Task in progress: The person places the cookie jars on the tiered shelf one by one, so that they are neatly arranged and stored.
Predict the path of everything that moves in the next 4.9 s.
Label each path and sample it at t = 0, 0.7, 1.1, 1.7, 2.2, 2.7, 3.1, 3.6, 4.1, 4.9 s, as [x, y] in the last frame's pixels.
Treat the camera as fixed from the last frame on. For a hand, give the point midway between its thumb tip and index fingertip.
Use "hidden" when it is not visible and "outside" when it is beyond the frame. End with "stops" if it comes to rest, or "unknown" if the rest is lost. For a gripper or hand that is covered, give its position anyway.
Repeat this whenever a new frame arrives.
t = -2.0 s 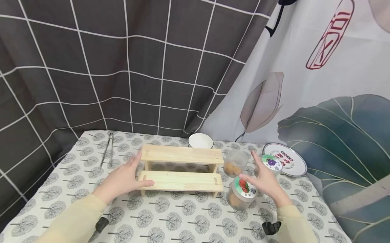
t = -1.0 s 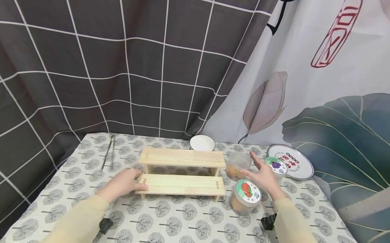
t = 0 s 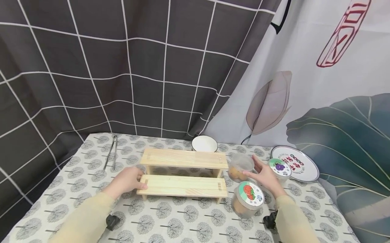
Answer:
clear cookie jar with plain lid: [241, 167] [240, 168] [243, 167] [246, 165] [248, 159] [245, 155] [237, 153] [222, 151] [209, 149] [186, 146]
right hand: [252, 164] [252, 165] [255, 164] [260, 161] [260, 156] [257, 152] [249, 150] [234, 147] [219, 144] [194, 141]

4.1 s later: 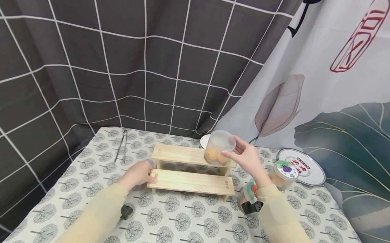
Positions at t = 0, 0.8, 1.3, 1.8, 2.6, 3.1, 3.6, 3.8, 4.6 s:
clear cookie jar with plain lid: [219, 148] [197, 144] [184, 141] [179, 143] stops
right hand: [229, 144] [205, 139] [190, 137] [185, 138] [186, 139] [190, 140] [202, 142] [210, 143] [231, 148]

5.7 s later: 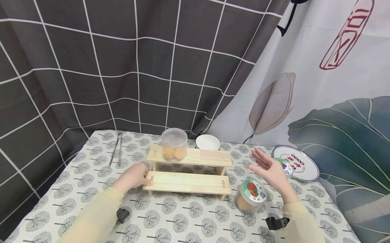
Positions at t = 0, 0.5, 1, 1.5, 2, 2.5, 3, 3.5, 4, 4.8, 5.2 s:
cookie jar with purple grape lid: [283, 169] [283, 169] [283, 169] [283, 169] [279, 172] [279, 171] [278, 171] [279, 171] [278, 170] [271, 162] [264, 158]
right hand: [256, 157] [271, 161] [286, 165] [296, 168] [294, 171] [291, 170] [291, 170] [292, 171] [292, 169] [284, 158] [277, 156]

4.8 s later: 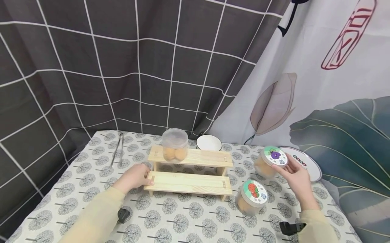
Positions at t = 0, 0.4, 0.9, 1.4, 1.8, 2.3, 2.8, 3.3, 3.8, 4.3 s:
cookie jar with purple grape lid: [271, 162] [264, 159] [253, 156] [242, 152] [229, 151] [218, 148] stops
right hand: [286, 159] [278, 156] [266, 153] [254, 148] [240, 147] [228, 143] stops

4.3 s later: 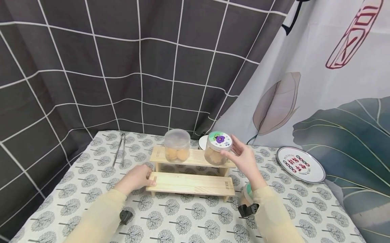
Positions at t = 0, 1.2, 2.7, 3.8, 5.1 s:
cookie jar with red fruit lid: [247, 195] [247, 195] [255, 198] [256, 199] [249, 191]
right hand: [229, 143] [252, 159] [266, 193] [265, 195] [258, 186]

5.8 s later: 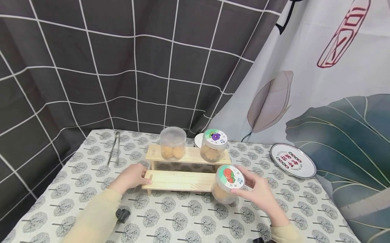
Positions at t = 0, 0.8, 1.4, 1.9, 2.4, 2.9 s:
cookie jar with red fruit lid: [227, 184] [208, 180] [194, 177] [184, 176] [176, 176] [172, 176]
right hand: [237, 179] [216, 174] [201, 172] [191, 170] [182, 170] [178, 170]

